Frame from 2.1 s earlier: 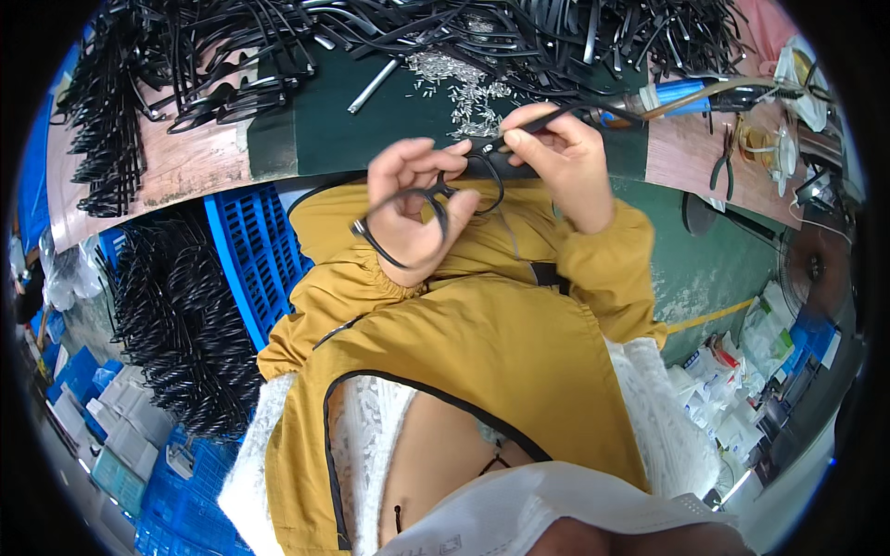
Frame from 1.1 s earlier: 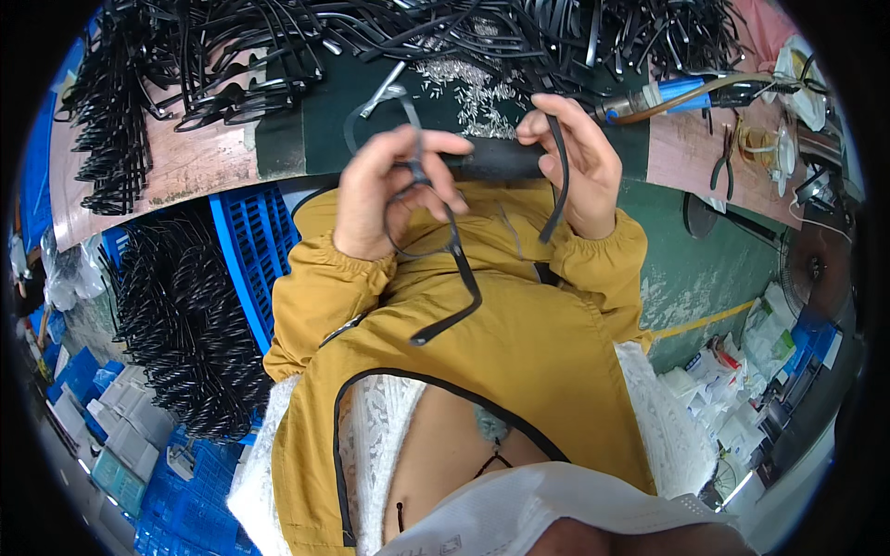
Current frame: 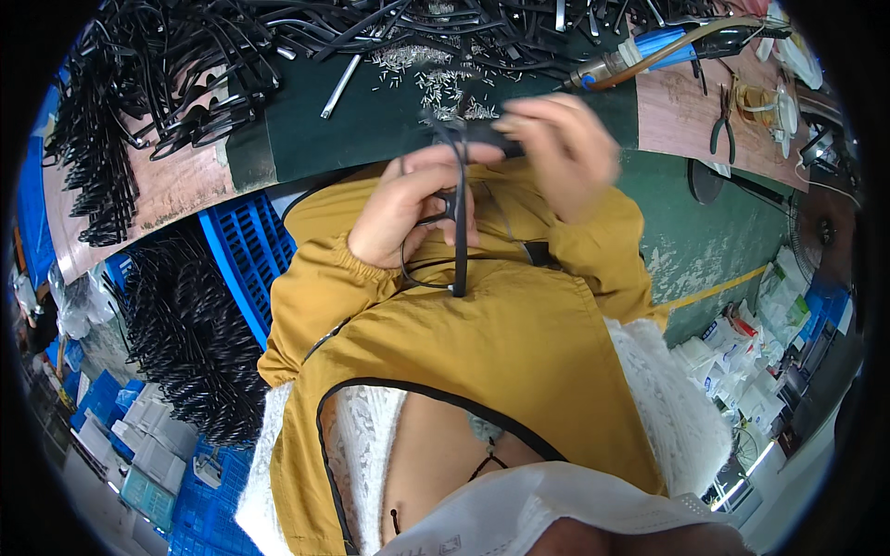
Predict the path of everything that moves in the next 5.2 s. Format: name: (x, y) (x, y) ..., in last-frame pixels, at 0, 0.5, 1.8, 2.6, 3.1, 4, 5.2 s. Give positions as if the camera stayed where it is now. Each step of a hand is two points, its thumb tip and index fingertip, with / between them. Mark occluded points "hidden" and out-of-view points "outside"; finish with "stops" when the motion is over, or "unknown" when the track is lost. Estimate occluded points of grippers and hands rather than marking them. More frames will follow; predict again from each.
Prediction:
blue and black electric screwdriver: (679, 46) (646, 29) (627, 40) (614, 50) (613, 49) stops
black eyeglass frame: (449, 208) (402, 192) (433, 209) (445, 219) stops
black temple arm: (460, 222) (411, 185) (431, 222) (538, 187) (533, 178) (544, 186) (541, 187)
black temple arm: (411, 97) (287, 104) (403, 94) (505, 323) stops
left hand: (454, 171)/(492, 161) (396, 142)/(436, 128) (412, 156)/(472, 150) (454, 204)/(474, 176) stops
right hand: (517, 123)/(517, 113) (657, 9)/outside (641, 15)/outside (610, 23)/(564, 4) (601, 25)/(559, 17) (526, 117)/(536, 121) (600, 40)/outside

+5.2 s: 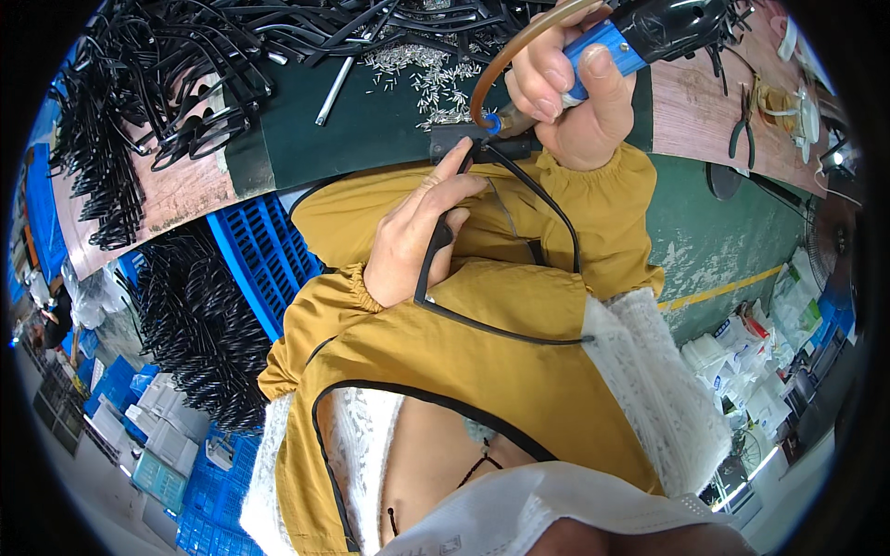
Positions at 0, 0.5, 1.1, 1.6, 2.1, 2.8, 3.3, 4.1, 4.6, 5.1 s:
blue and black electric screwdriver: (622, 42) (590, 23) (691, 61) (645, 37) (641, 31) (678, 51) stops
black eyeglass frame: (441, 229) (438, 232) (169, 249) hidden hidden hidden hidden hidden hidden hidden
black temple arm: (503, 332) (502, 337) (222, 198) hidden hidden hidden hidden hidden hidden hidden
bunch of assembled black eyeglasses: (203, 135) (203, 135) (203, 135) (208, 114) (204, 151) (166, 153) (150, 150) (105, 204) (118, 179) hidden
left hand: (454, 209)/(473, 183) (451, 208)/(467, 190) (177, 239)/(153, 236) (202, 111)/(208, 98) (184, 155)/(192, 143) (178, 139)/(182, 154) (179, 129)/(186, 149) (77, 211)/(70, 195) (109, 145)/(105, 132) unknown
right hand: (608, 41)/outside (561, 20)/(543, 6) (688, 42)/(672, 29) (618, 24)/(615, 0) (605, 24)/outside (140, 138)/(100, 126) unknown

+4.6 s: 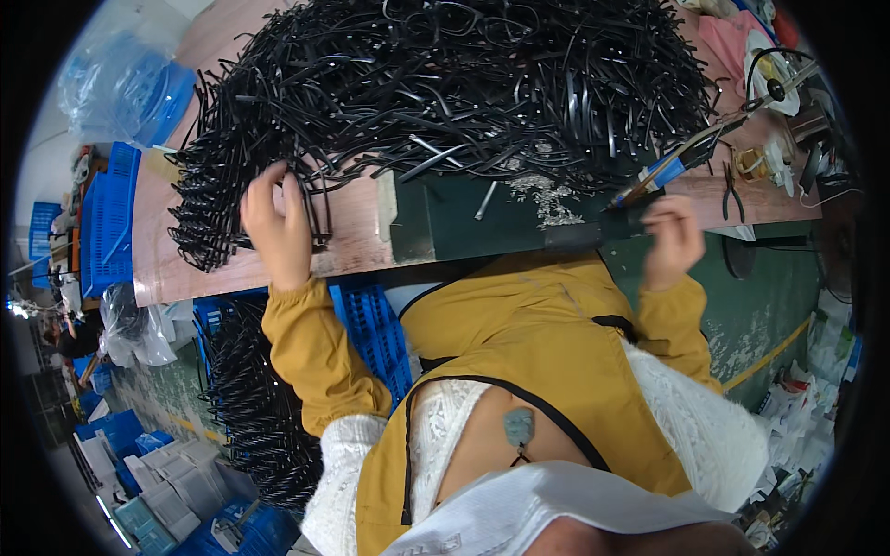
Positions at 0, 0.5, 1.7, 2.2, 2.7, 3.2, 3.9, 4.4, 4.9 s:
black eyeglass frame: hidden hidden (535, 253) (536, 280) (532, 272) (464, 258) (562, 289) (561, 285) (563, 257)
black temple arm: hidden hidden (609, 217) (599, 194) (601, 207) (554, 268) (552, 344) (561, 353) (591, 363)
black temple arm: hidden hidden hidden hidden hidden hidden (610, 209) (599, 207) (546, 172)
left hand: (289, 178)/(284, 166) (435, 15)/(429, 13) (537, 239)/(529, 210) (567, 287)/(535, 253) (559, 274)/(530, 244) (450, 231)/(472, 226) (566, 261)/(584, 262) (565, 261)/(584, 260) (565, 222)/(559, 197)
right hand: (662, 211)/(656, 205) (646, 132)/(646, 121) (585, 222)/(586, 217) (561, 219)/(563, 211) (565, 228)/(560, 215) (420, 83)/(421, 80) (585, 225)/(583, 218) (577, 218)/(574, 214) (697, 196)/(696, 189)

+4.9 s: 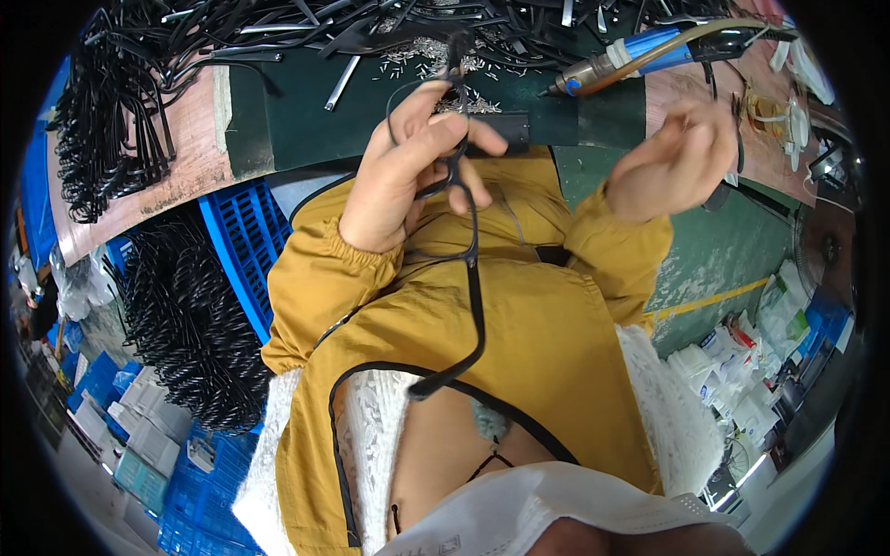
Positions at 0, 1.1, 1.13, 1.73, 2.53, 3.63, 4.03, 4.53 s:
blue and black electric screwdriver: (676, 46) (642, 95) (640, 93) (641, 34) (598, 41) (683, 48) stops
black eyeglass frame: (453, 170) (483, 220) (482, 220) (455, 190) (444, 214) hidden hidden (235, 125)
black temple arm: (477, 341) (368, 269) (368, 269) (397, 335) (541, 187) hidden hidden (181, 100)
black temple arm: (434, 35) (420, 99) (420, 99) (345, 61) (504, 337) hidden hidden (281, 48)
black eyeglass frame: hidden hidden hidden hidden hidden hidden outside (397, 169)
black temple arm: hidden hidden hidden hidden hidden hidden (712, 121) (555, 89)
left hand: (453, 116)/(462, 75) (489, 165)/(508, 166) (489, 165)/(508, 167) (439, 132)/(493, 130) (472, 183)/(481, 173) outside outside (427, 168)/(380, 124)
right hand: (701, 124)/(703, 114) (678, 122)/(606, 52) (676, 118)/(603, 53) (673, 4)/outside (622, 46)/(566, 44) (634, 4)/outside (736, 88)/(730, 86) (490, 114)/(498, 109)

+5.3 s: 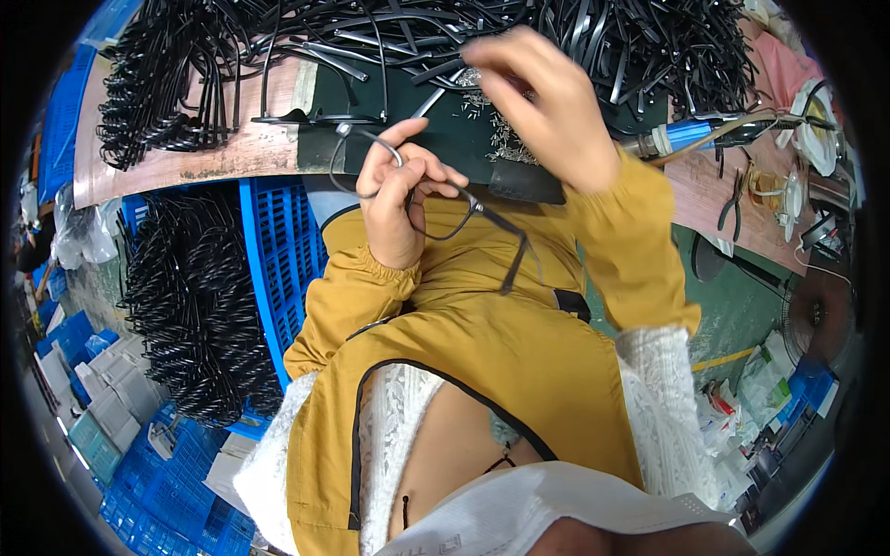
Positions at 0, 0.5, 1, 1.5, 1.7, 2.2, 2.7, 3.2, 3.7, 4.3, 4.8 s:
blue and black electric screwdriver: (702, 133) (702, 133) (702, 133) (702, 133) (702, 133) (702, 133) (695, 128) (676, 167) (667, 164) (693, 116) (693, 116)
black eyeglass frame: (403, 181) (410, 180) (499, 233) (500, 243) (498, 242) (501, 241) (509, 234) (520, 253) (518, 253) (509, 259) (508, 256)
black temple arm: (517, 236) (529, 237) (498, 317) (473, 334) (472, 338) (458, 323) (456, 341) (402, 289) (403, 288) (445, 300) (417, 303)
black temple arm: hidden (494, 74) (611, 185) (587, 163) (590, 155) (536, 116) (494, 102) (487, 133) (486, 136) (552, 128) (540, 146)
left hand: (412, 156)/(420, 122) (414, 144)/(435, 132) (497, 186)/(533, 227) (513, 214)/(542, 210) (511, 213)/(541, 211) (512, 213)/(541, 213) (520, 201)/(541, 205) (538, 210)/(549, 213) (536, 207)/(553, 210) (535, 222)/(546, 220) (535, 217)/(547, 220)
right hand: (492, 83)/(472, 56) (514, 76)/(495, 45) (576, 174)/(576, 168) (544, 170)/(545, 161) (540, 169)/(543, 162) (566, 183)/(565, 168) (706, 117)/(684, 74) (650, 158)/(651, 124) (627, 151)/(636, 150) (550, 173)/(558, 153) (571, 173)/(569, 166)

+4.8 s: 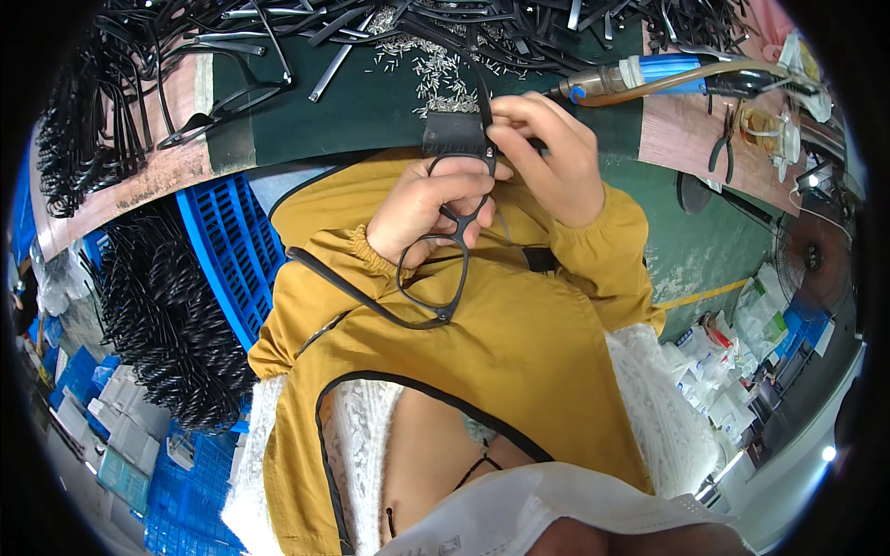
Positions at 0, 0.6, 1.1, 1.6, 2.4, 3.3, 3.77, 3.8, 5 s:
blue and black electric screwdriver: (688, 75) (682, 51) (709, 71) (698, 60) (669, 125) (663, 73) (643, 67) (642, 66) (691, 73)
black eyeglass frame: (459, 227) (446, 203) (487, 170) (484, 160) (468, 222) (442, 182) (438, 219) (435, 219) (156, 272)
black temple arm: (362, 296) (383, 359) (530, 341) (512, 355) (336, 282) (419, 352) (548, 199) (546, 199) (114, 199)
black temple arm: (481, 90) (388, 41) (472, 10) (381, 13) (413, 92) (366, 44) (489, 336) (488, 336) (224, 199)
left hand: (484, 177)/(503, 176) (450, 155)/(481, 134) (502, 110)/(516, 116) (493, 98)/(503, 113) (482, 162)/(500, 170) (425, 141)/(478, 130) (452, 198)/(474, 187) (453, 197)/(473, 186) (173, 237)/(149, 225)
right hand: (524, 119)/(521, 111) (695, 35)/(669, 9) (731, 54)/(710, 34) (714, 35)/(692, 10) (613, 96)/(622, 56) (631, 46)/(629, 52) (600, 25)/(601, 5) (590, 25)/(595, 5) (673, 40)/(667, 48)

